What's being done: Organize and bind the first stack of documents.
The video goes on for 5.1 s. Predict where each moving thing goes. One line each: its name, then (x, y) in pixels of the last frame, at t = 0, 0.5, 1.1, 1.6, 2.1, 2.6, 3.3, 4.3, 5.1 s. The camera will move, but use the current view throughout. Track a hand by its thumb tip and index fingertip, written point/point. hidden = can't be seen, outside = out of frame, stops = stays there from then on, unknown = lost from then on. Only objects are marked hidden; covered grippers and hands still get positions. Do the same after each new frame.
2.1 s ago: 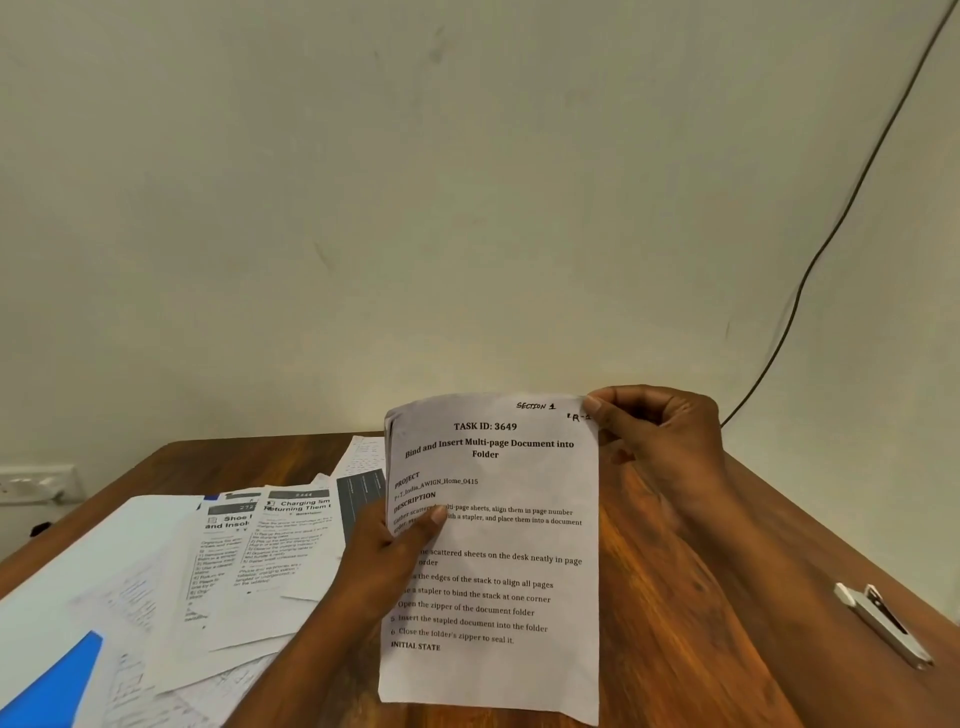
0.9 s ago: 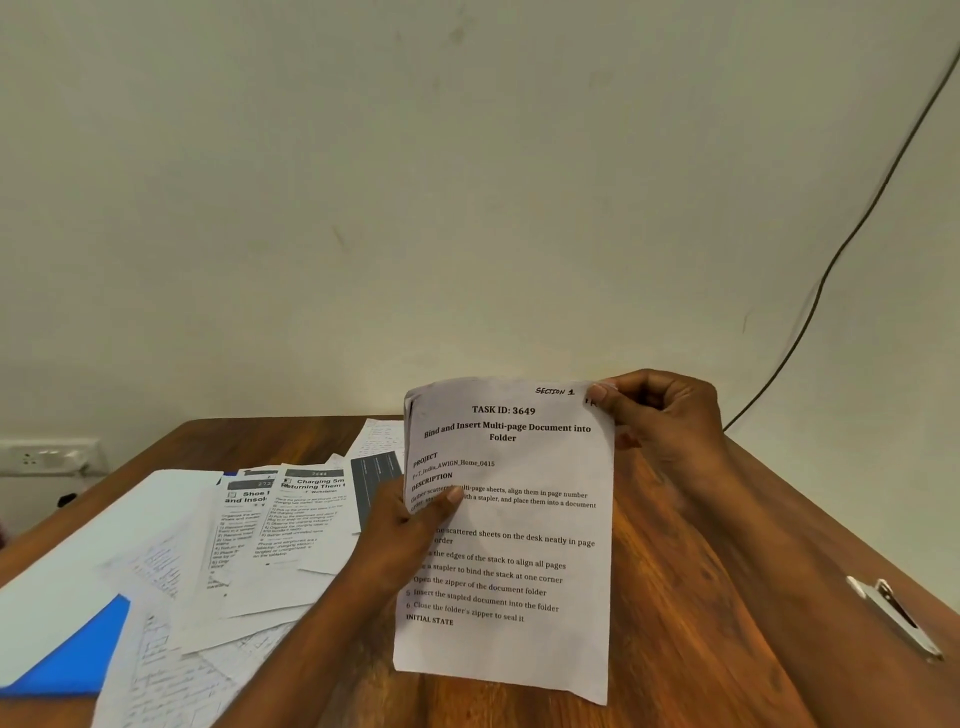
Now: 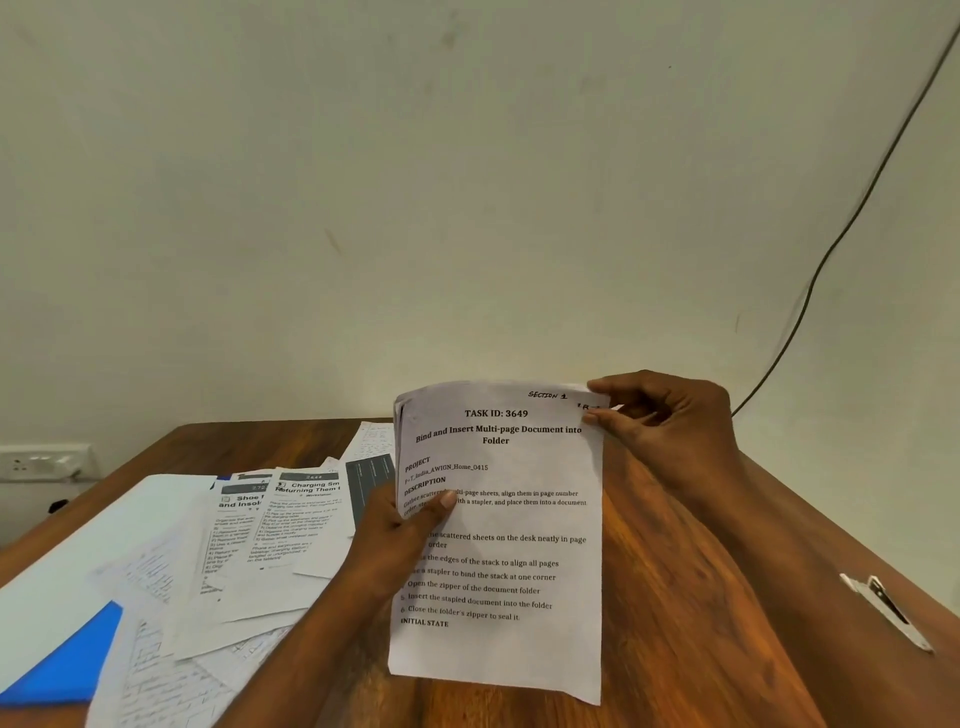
stack of printed task sheets: (498, 533) (499, 535) (506, 519) (508, 515) (512, 518) (519, 526) (516, 515) (470, 461) (450, 453)
left hand: (449, 493)/(450, 487) (448, 493)/(450, 486) (430, 458)/(427, 431) (427, 423)/(414, 368) (383, 390)/(381, 375) (423, 391)/(413, 368) (415, 381)/(414, 371) (426, 473)/(423, 456) (417, 465)/(410, 456)
right hand: (586, 417)/(593, 386) (589, 398)/(591, 379) (595, 388)/(598, 376) (590, 387)/(593, 378) (600, 386)/(602, 379) (600, 394)/(601, 387) (588, 441)/(582, 422) (565, 511)/(561, 499) (578, 531)/(578, 514)

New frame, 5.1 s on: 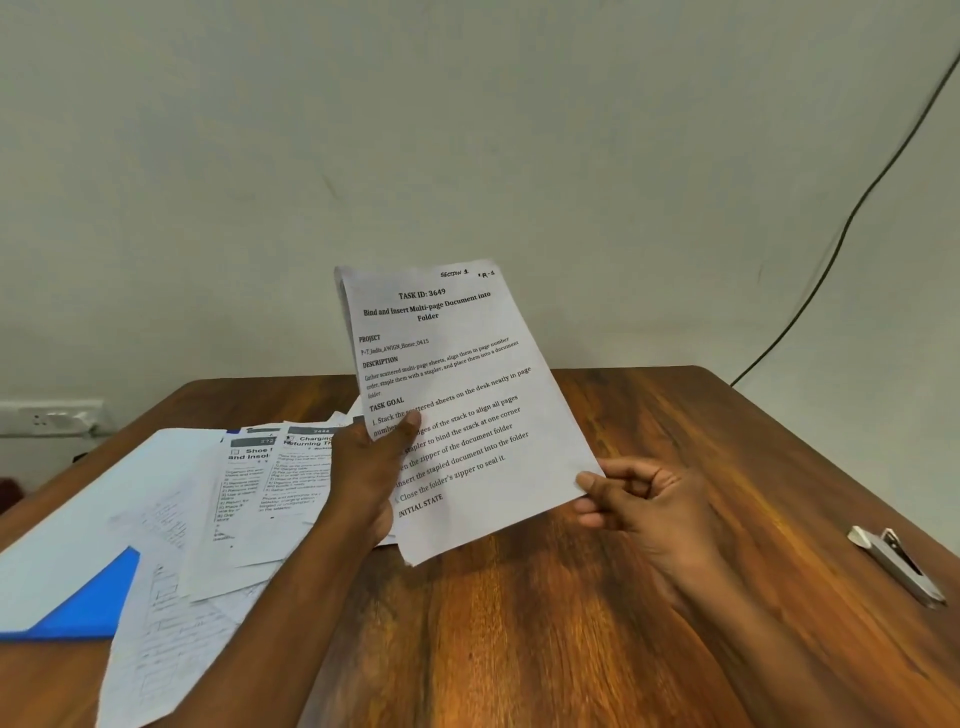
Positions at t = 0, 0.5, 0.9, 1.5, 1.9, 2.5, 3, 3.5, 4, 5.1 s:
stack of printed task sheets: (454, 405) (485, 406) (520, 403) (566, 402) (575, 405) (575, 403) (577, 404) (579, 403) (576, 393) (581, 392)
left hand: (421, 417)/(414, 408) (441, 423)/(438, 411) (476, 443)/(477, 428) (483, 512)/(474, 467) (502, 494)/(482, 453) (507, 487)/(472, 439) (503, 490)/(491, 456) (501, 488)/(495, 454) (506, 479)/(484, 469) (482, 474)/(486, 478)
right hand: (586, 483)/(587, 466) (589, 476)/(582, 468) (582, 465)/(578, 445) (606, 455)/(606, 441) (610, 459)/(612, 443) (611, 461)/(610, 437) (625, 470)/(610, 436) (611, 455)/(609, 432) stops

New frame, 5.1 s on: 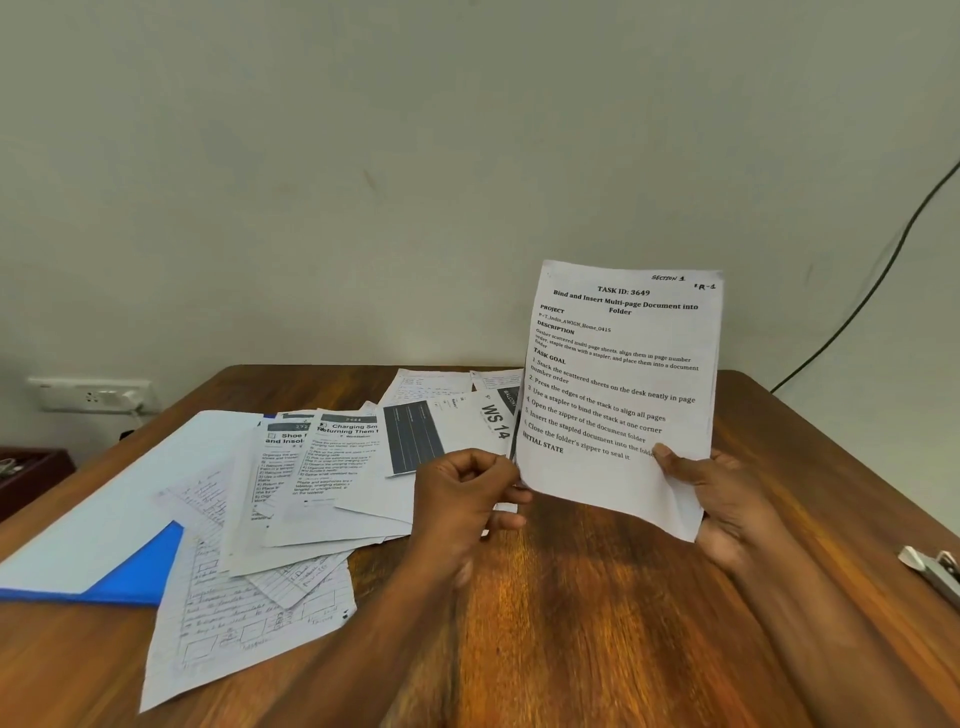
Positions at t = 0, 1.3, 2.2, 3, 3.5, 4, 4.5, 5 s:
left hand: (515, 470)/(519, 473) (517, 465)/(527, 471) (524, 461)/(526, 461) (531, 473)/(521, 462) (550, 479)/(536, 459) (551, 471)/(543, 455) (531, 453)/(528, 459) (523, 468)/(529, 470)

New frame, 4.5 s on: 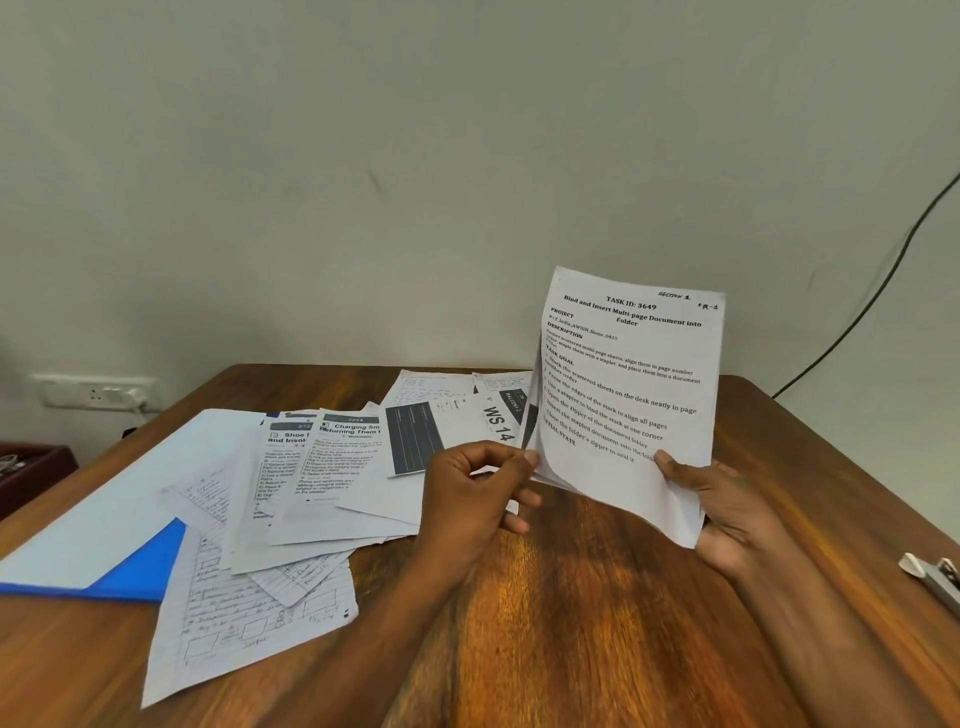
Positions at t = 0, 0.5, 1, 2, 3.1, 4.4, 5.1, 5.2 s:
stack of printed task sheets: (627, 399) (627, 395) (627, 396) (631, 395) (629, 389) (569, 433) (596, 436) (592, 438)
left hand: (533, 454)/(530, 460) (525, 469)/(531, 472) (525, 476)/(528, 470) (521, 477)/(526, 466) (514, 474)/(518, 469) (527, 519)/(528, 492) (511, 554)/(518, 526) (505, 562)/(511, 539)
right hand: (654, 463)/(652, 438) (655, 458)/(653, 431) (658, 463)/(654, 436) (655, 454)/(660, 433) (657, 445)/(663, 429) (616, 498)/(608, 476) (639, 493)/(631, 475) (637, 492)/(630, 474)

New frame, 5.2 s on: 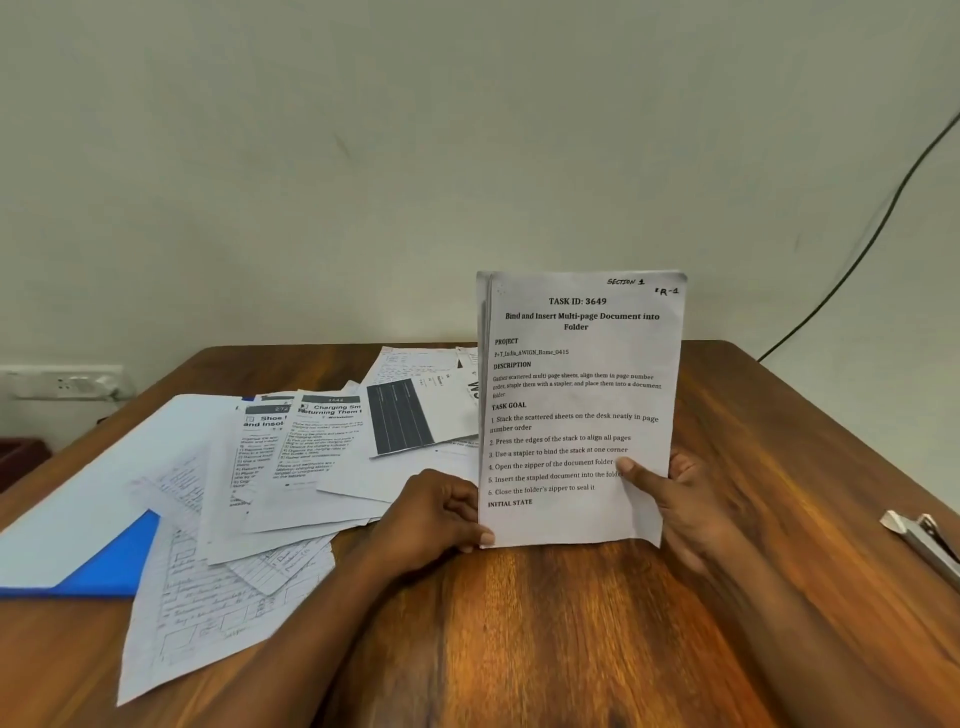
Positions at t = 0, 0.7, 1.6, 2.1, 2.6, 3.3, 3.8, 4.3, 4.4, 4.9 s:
stack of printed task sheets: (576, 410) (571, 412) (534, 421) (547, 423) (563, 410) (570, 409) (564, 415) (555, 419) (556, 427) (544, 470)
left hand: (491, 539)/(496, 516) (491, 549)/(493, 513) (482, 455)/(485, 449) (493, 458)/(498, 451) (502, 421)/(504, 414) (510, 436)/(514, 434) (505, 451)/(510, 445) (497, 468)/(507, 460) (502, 475)/(512, 466) (487, 443)/(497, 442)
right hand: (623, 463)/(616, 444) (619, 465)/(614, 446) (618, 562)/(596, 510) (606, 490)/(603, 470) (600, 422)/(602, 399) (597, 461)/(600, 427) (591, 475)/(592, 442) (598, 469)/(599, 448) (615, 451)/(612, 433) (608, 466)/(593, 453)

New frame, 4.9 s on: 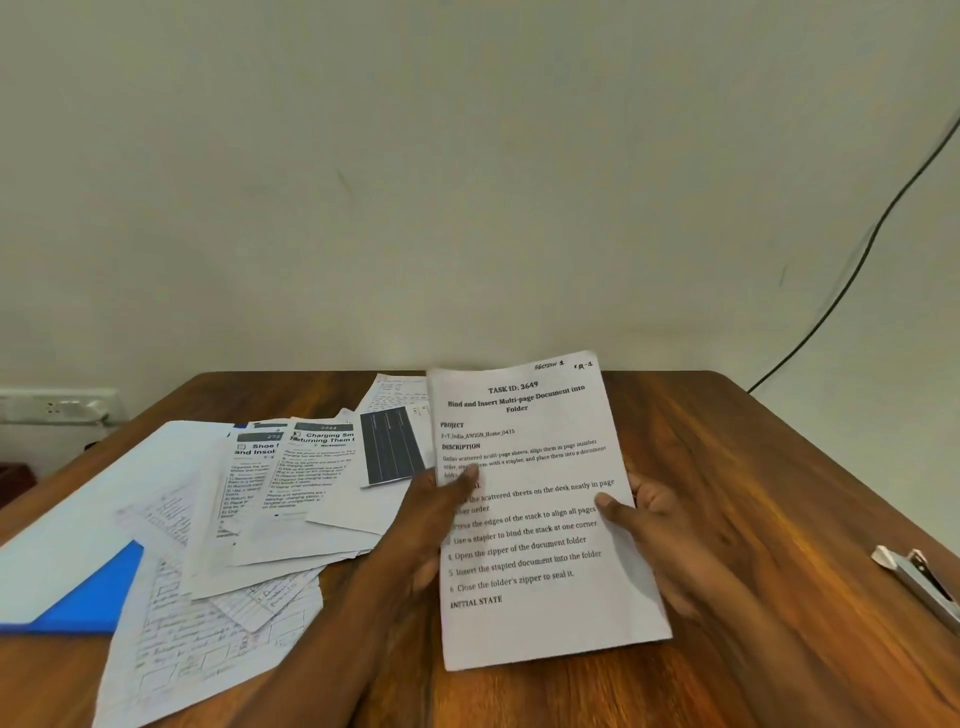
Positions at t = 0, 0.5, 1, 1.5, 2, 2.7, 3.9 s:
stack of printed task sheets: (535, 503) (546, 535) (541, 551) (532, 578) (529, 582) stops
left hand: (479, 475)/(489, 474) (488, 489)/(500, 497) (497, 504)/(505, 512) (542, 472)/(535, 432) (561, 473)/(567, 466) (566, 473)/(568, 474) (569, 474)/(573, 477)
right hand: (600, 499)/(585, 486) (597, 475)/(585, 473) (599, 475)/(594, 462) (569, 494)/(562, 477) (572, 481)/(567, 479) (577, 481)/(577, 476) (897, 571)/(949, 595)

